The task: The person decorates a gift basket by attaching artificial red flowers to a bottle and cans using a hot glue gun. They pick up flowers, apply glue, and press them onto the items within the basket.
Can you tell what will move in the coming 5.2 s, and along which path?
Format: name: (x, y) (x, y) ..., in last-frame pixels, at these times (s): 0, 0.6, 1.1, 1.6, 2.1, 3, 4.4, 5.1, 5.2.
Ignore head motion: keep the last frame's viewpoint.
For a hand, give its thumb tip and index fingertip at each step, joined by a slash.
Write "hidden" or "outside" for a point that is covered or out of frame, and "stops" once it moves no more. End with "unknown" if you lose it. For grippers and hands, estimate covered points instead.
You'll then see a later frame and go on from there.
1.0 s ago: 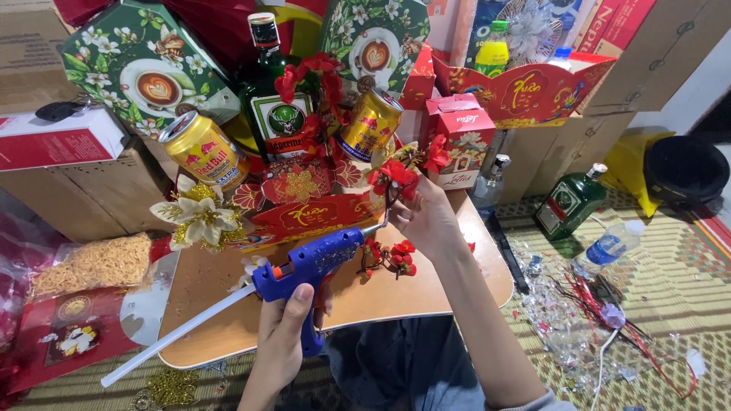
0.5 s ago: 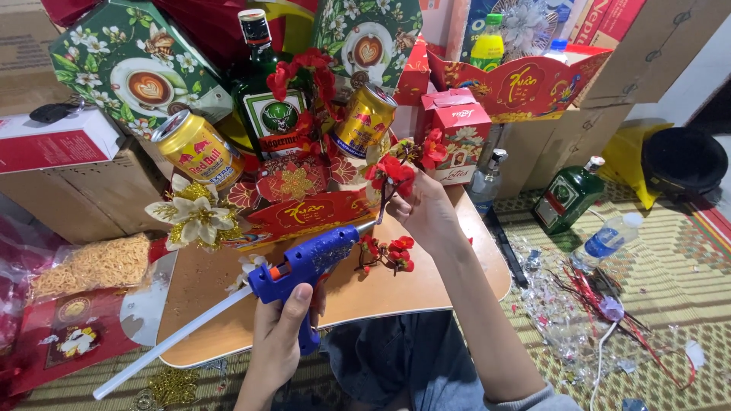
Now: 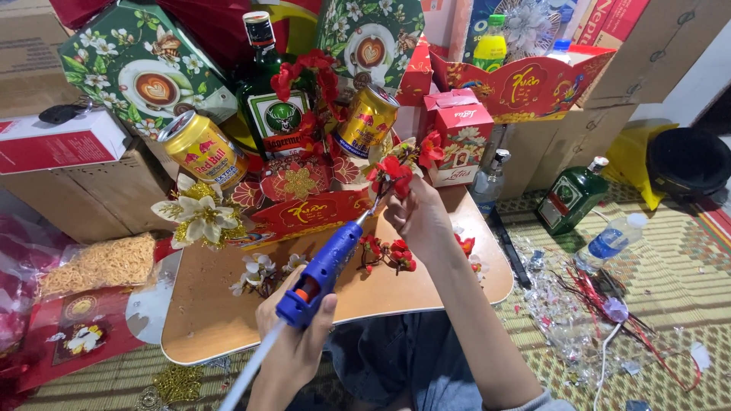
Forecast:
blue hot glue gun: (321, 274) (330, 276) (325, 276) (325, 275) (325, 276) (215, 313) (197, 316) stops
red artificial flower sprig: (391, 177) (390, 179) (391, 179) (388, 181) (395, 179) (277, 117) (220, 123) (237, 138) (237, 139)
left hand: (335, 295)/(329, 301) (347, 294)/(328, 297) (342, 295)/(323, 302) (344, 292)/(325, 304) (338, 298)/(320, 295) (224, 328)/(212, 317) (210, 127)/(198, 78) (215, 105)/(217, 113) (215, 106)/(217, 111)
right hand: (409, 175)/(396, 176) (405, 182)/(393, 186) (407, 183)/(394, 187) (405, 184)/(392, 189) (410, 186)/(400, 186) (298, 142)/(296, 132) (262, 139)/(267, 135) stops

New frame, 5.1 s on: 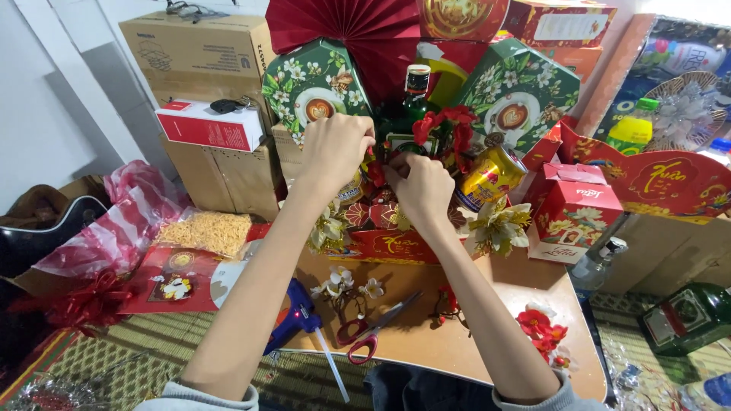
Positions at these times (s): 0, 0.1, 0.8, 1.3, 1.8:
left hand: (367, 140)/(366, 146) (367, 141)/(366, 145) (366, 141)/(367, 128) (377, 153)/(372, 138) (382, 154)/(370, 144)
right hand: (385, 173)/(393, 170) (387, 173)/(393, 170) (391, 167)/(397, 169) (393, 166)/(402, 172) (400, 184)/(395, 176)

